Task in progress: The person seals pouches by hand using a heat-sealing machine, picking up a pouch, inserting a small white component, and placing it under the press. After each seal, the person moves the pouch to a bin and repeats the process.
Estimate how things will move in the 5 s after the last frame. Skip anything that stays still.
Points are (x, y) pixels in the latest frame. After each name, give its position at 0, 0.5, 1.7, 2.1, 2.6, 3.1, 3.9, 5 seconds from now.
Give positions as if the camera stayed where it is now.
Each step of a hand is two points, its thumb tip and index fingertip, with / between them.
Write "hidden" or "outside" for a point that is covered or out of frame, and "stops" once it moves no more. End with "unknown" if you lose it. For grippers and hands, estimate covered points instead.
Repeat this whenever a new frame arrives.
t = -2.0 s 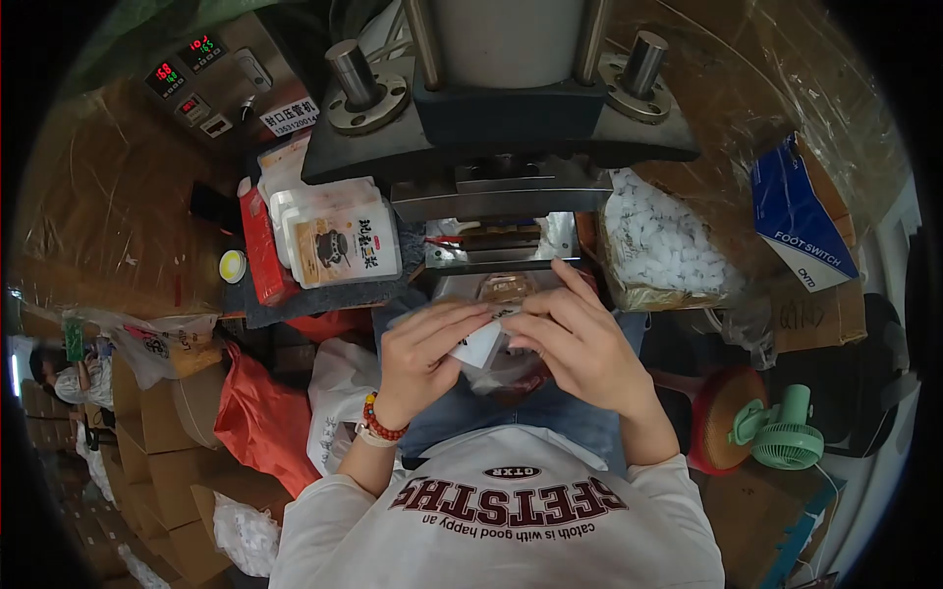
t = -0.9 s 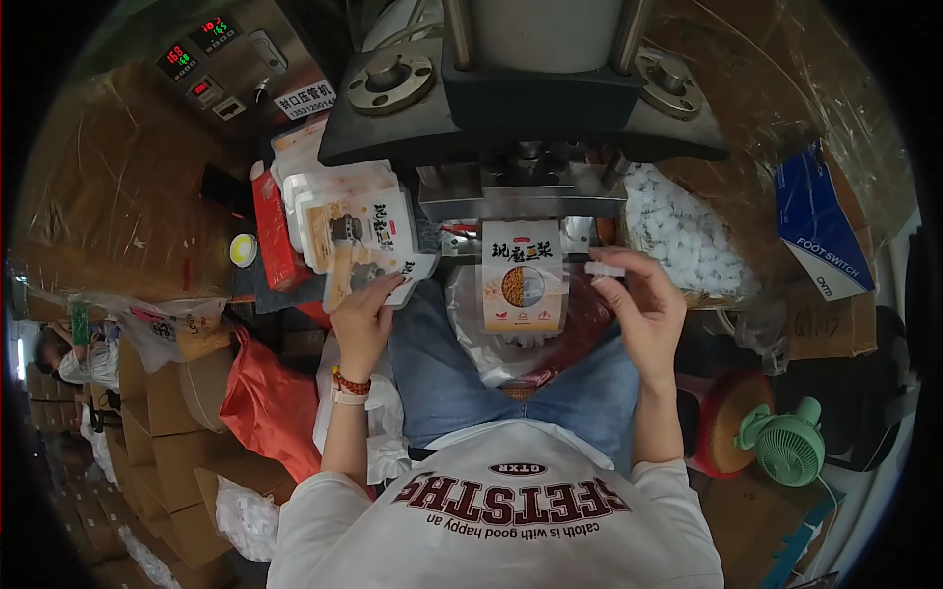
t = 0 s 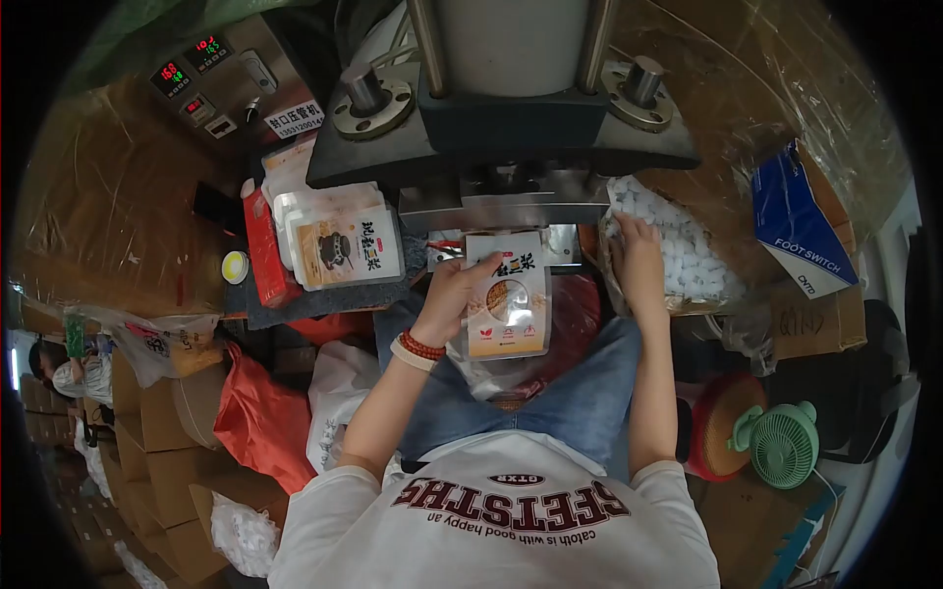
printed soy milk pouch: (348, 247) (367, 294) (504, 294) (504, 294) hidden hidden hidden hidden
printed soy milk pouch: hidden (345, 245) (345, 245) (378, 295) (496, 323) (512, 296) (506, 317) (506, 317)
printed soy milk pouch: hidden hidden hidden (340, 240) (340, 240) (340, 240) (407, 312) (337, 235)
small white plastic spout: hidden hidden hidden (547, 278) (504, 303) hidden hidden hidden
small white plastic spout: hidden hidden hidden hidden hidden hidden (486, 320) (601, 511)
left hand: (498, 258)/(506, 265) (376, 326)/(378, 293) (454, 257)/(428, 237) (382, 327)/(392, 298) (481, 340)/(485, 319) (495, 260)/(499, 264) (413, 327)/(419, 304) (392, 224)/(344, 208)
right hand: (624, 237)/(627, 218) (628, 241)/(635, 234) (626, 231)/(626, 222) (560, 304)/(561, 276) (516, 328)/(514, 281) (627, 253)/(631, 234) (485, 334)/(482, 312) (481, 536)/(461, 529)

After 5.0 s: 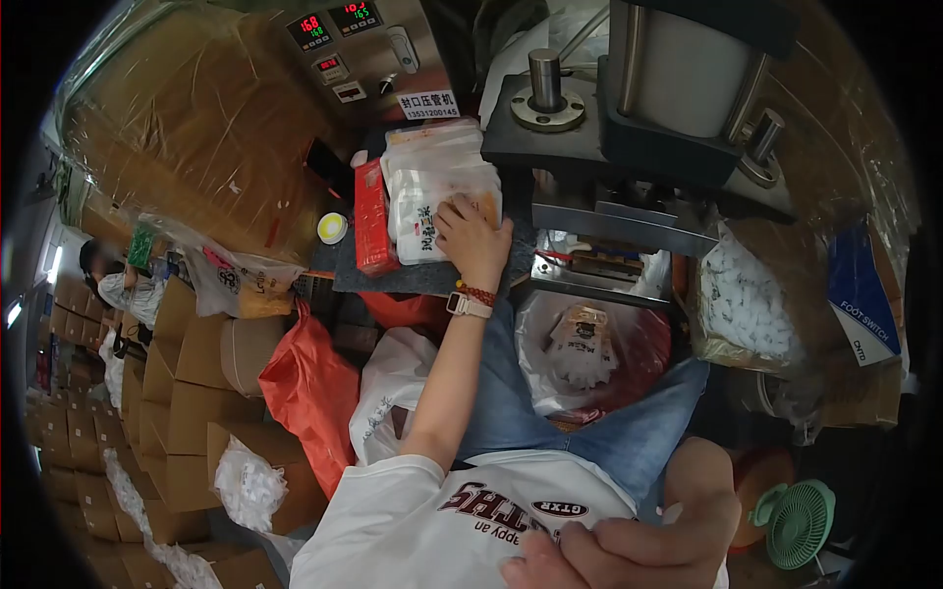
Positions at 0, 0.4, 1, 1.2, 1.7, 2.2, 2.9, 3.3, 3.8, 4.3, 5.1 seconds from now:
small bunch of printed pouches: (445, 211) (445, 211) (443, 206) (442, 206) (419, 225) (453, 203) (458, 235) (458, 235) (458, 235) (458, 235) hidden
printed soy milk pouch: hidden hidden hidden hidden hidden (454, 203) (459, 241) (475, 286) (581, 334) (599, 316) (609, 292)
printed soy milk pouch: hidden hidden hidden hidden hidden hidden hidden (456, 240) (456, 240) (456, 240) (530, 322)
small white plastic spout: (670, 514) hidden hidden hidden hidden hidden (557, 447) (596, 372) (609, 325) (612, 307) (615, 276)
left hand: (504, 225)/(463, 198) (498, 215)/(453, 196) (489, 203)/(453, 191) (483, 201)/(455, 195) (422, 209)/(409, 204) (421, 202)/(387, 172) (485, 247)/(457, 211) (483, 313)/(490, 290) (560, 345)/(573, 335) (589, 277)/(593, 285) (518, 343)/(550, 319)
right hand: (549, 526)/(536, 514) (533, 534)/(517, 523) (491, 519)/(472, 506) (507, 503)/(504, 483) (513, 494)/(516, 475) (521, 476)/(524, 459) (552, 457)/(556, 435) (585, 382)/(597, 357) (600, 349)/(606, 307) (707, 296)/(712, 284) (606, 360)/(585, 321)

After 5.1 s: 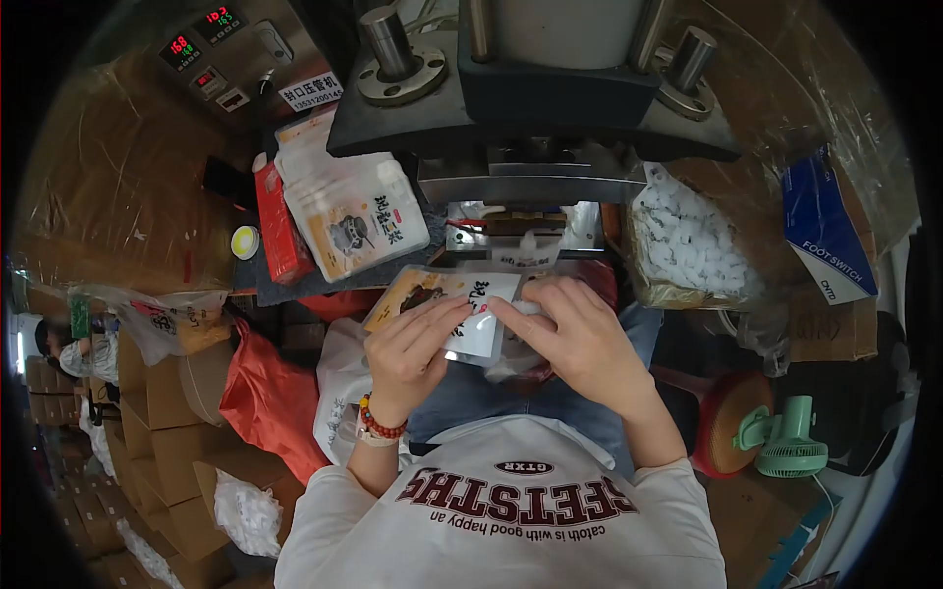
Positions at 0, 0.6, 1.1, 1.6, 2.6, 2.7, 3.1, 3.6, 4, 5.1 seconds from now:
printed soy milk pouch: (443, 308) (534, 274) (532, 275) hidden hidden hidden hidden hidden hidden hidden
printed soy milk pouch: (364, 228) (364, 228) (391, 276) (522, 370) (528, 274) (528, 274) (528, 274) hidden hidden hidden
printed soy milk pouch: hidden hidden (367, 229) (367, 229) (388, 260) (395, 279) (471, 331) (529, 281) (529, 278) hidden
printed soy milk pouch: hidden hidden hidden hidden hidden (369, 225) (369, 225) (369, 225) (383, 266) (461, 311)
small white plastic spout: hidden hidden (620, 268) (549, 354) hidden hidden hidden hidden hidden hidden
small white plastic spout: hidden hidden hidden hidden (619, 272) (590, 279) (521, 339) hidden hidden hidden
small white plastic spout: hidden hidden hidden hidden hidden hidden hidden hidden (668, 220) (544, 315)
left hand: (438, 332)/(464, 301) (518, 235)/(526, 245) (401, 301)/(415, 270) (512, 367)/(521, 351) (401, 286)/(396, 252) (396, 306)/(411, 271) (454, 349)/(477, 320) (517, 243)/(527, 251) (397, 288)/(401, 254) (460, 340)/(490, 308)
right hand: (534, 335)/(499, 300) (648, 245)/(656, 228) (613, 279)/(617, 248) (546, 372)/(544, 335) (609, 279)/(613, 260) (576, 290)/(580, 264) (513, 357)/(517, 318) (645, 232)/(649, 215) (664, 231)/(668, 216) (550, 335)/(525, 307)

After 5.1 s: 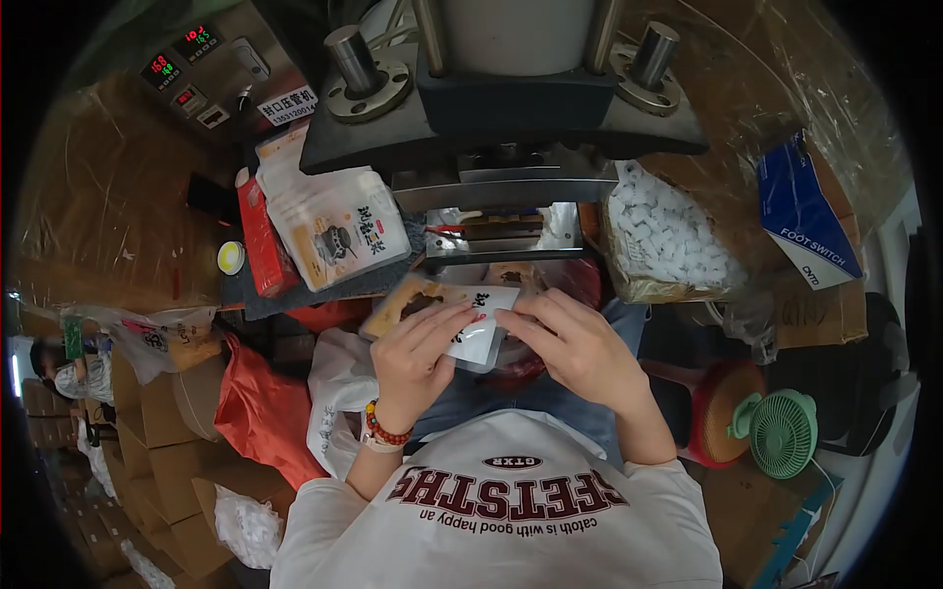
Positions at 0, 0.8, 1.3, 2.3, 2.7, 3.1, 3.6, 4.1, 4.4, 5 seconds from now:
printed soy milk pouch: (441, 317) (503, 273) (503, 273) hidden hidden hidden hidden hidden hidden hidden
printed soy milk pouch: (348, 240) (344, 237) (411, 304) (500, 282) (500, 282) hidden hidden hidden hidden hidden
printed soy milk pouch: hidden hidden (340, 240) (327, 241) (389, 299) (425, 306) (506, 306) (505, 281) (505, 281) hidden
printed soy milk pouch: hidden hidden hidden hidden (344, 239) (344, 239) (344, 239) (346, 240) (394, 290) (453, 309)
small white plastic spout: hidden hidden hidden (665, 220) (499, 293) (516, 305) (508, 233) hidden hidden hidden
small white plastic spout: hidden hidden hidden hidden hidden hidden hidden (631, 220) (510, 290) (500, 301)
left hand: (442, 345)/(469, 312) (436, 251)/(387, 217) (411, 324)/(429, 293) (420, 256)/(360, 213) (399, 318)/(413, 289) (428, 331)/(451, 298) (505, 275)/(513, 281) (416, 262)/(376, 223) (400, 314)/(412, 281) (445, 328)/(471, 294)
right hand: (529, 336)/(502, 310) (628, 231)/(629, 219) (502, 311)/(488, 287) (648, 225)/(653, 205) (505, 308)/(497, 280) (526, 325)/(514, 287) (620, 245)/(625, 213) (630, 232)/(634, 211) (514, 304)/(505, 277) (518, 321)/(504, 296)

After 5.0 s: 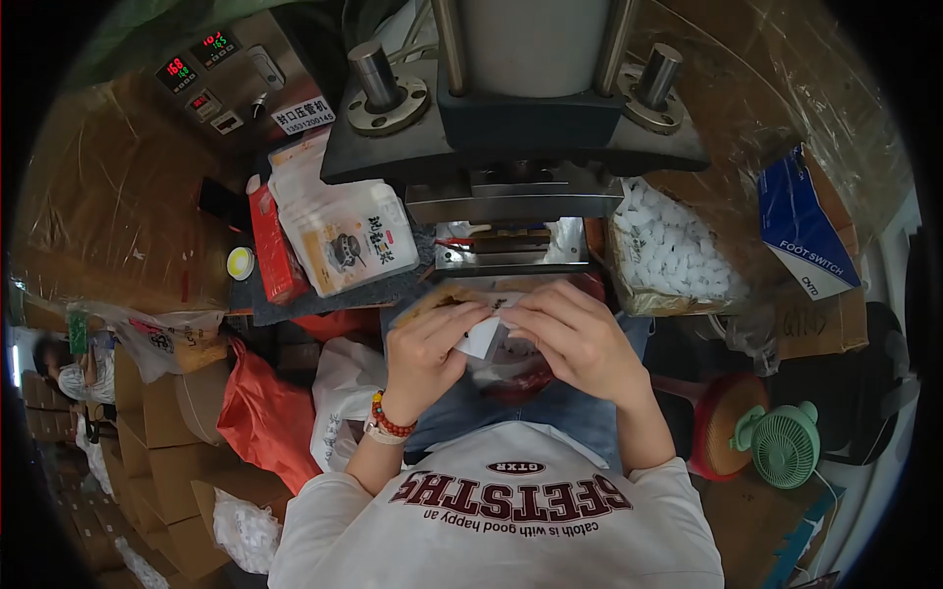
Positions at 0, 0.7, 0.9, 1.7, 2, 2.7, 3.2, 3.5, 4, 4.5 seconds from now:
printed soy milk pouch: (463, 320) (515, 294) (514, 294) hidden hidden hidden hidden hidden hidden hidden
printed soy milk pouch: (358, 246) (358, 246) (360, 251) (508, 334) (511, 293) (506, 294) hidden hidden hidden hidden
printed soy milk pouch: hidden hidden hidden (354, 245) (354, 245) (397, 302) (505, 336) (516, 293) (515, 294) hidden
printed soy milk pouch: hidden hidden hidden hidden hidden (357, 248) (357, 248) (357, 248) (379, 293) (489, 343)
small white plastic spout: hidden hidden (636, 240) (514, 265) hidden hidden hidden hidden hidden hidden
small white plastic spout: hidden hidden hidden hidden hidden (591, 263) (528, 296) hidden hidden hidden
small white plastic spout: hidden hidden hidden hidden hidden hidden hidden hidden (646, 231) (514, 321)
left hand: (454, 338)/(480, 305) (501, 256)/(506, 259) (410, 276)/(386, 241) (514, 308)/(515, 301) (507, 256)/(513, 258) (407, 327)/(420, 292) (504, 336)/(509, 325) (506, 253)/(515, 258) (390, 319)/(400, 282) (482, 344)/(493, 320)
right hand: (525, 332)/(512, 307) (631, 263)/(632, 253) (632, 257)/(630, 236) (570, 273)/(579, 238) (638, 253)/(643, 235) (595, 286)/(592, 247) (547, 324)/(547, 286) (627, 233)/(631, 213) (637, 239)/(639, 226) (516, 352)/(509, 307)

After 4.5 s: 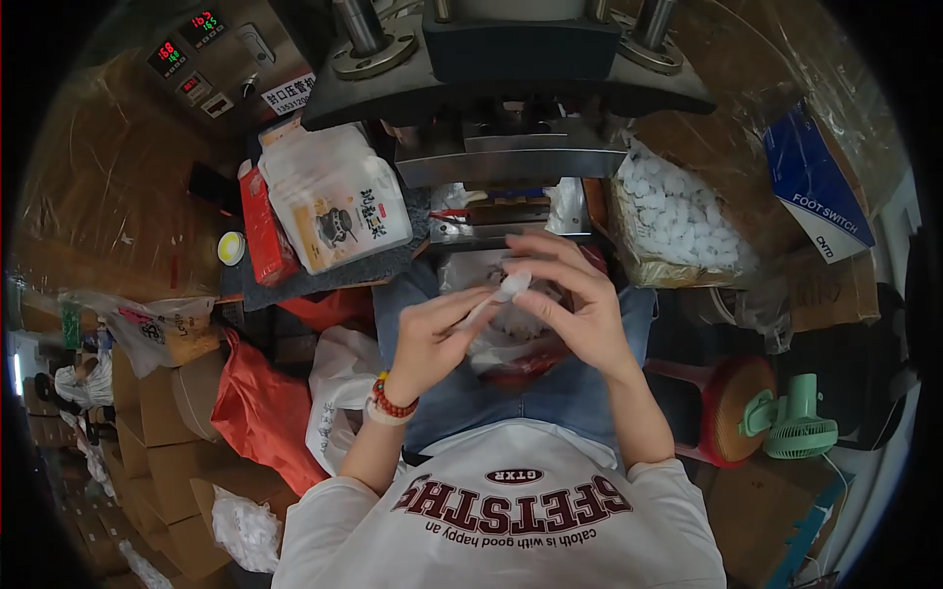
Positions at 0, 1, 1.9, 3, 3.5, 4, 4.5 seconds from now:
printed soy milk pouch: (488, 309) (508, 258) hidden hidden hidden hidden hidden
printed soy milk pouch: (349, 219) (388, 270) (515, 265) hidden hidden hidden hidden
printed soy milk pouch: hidden (350, 219) (350, 219) (445, 288) (516, 264) (515, 262) hidden
printed soy milk pouch: hidden hidden hidden (353, 215) (353, 215) (378, 260) (449, 313)
left hand: (480, 316)/(492, 290) (389, 303)/(401, 268) (507, 227)/(515, 229) (444, 314)/(474, 282) (503, 222)/(511, 230) (396, 294)/(396, 248) (437, 326)/(466, 294)
right hand: (518, 320)/(508, 269) (563, 263)/(567, 223) (641, 209)/(643, 191) (536, 309)/(502, 274) (639, 202)/(643, 182) (635, 218)/(640, 206) (516, 339)/(501, 312)

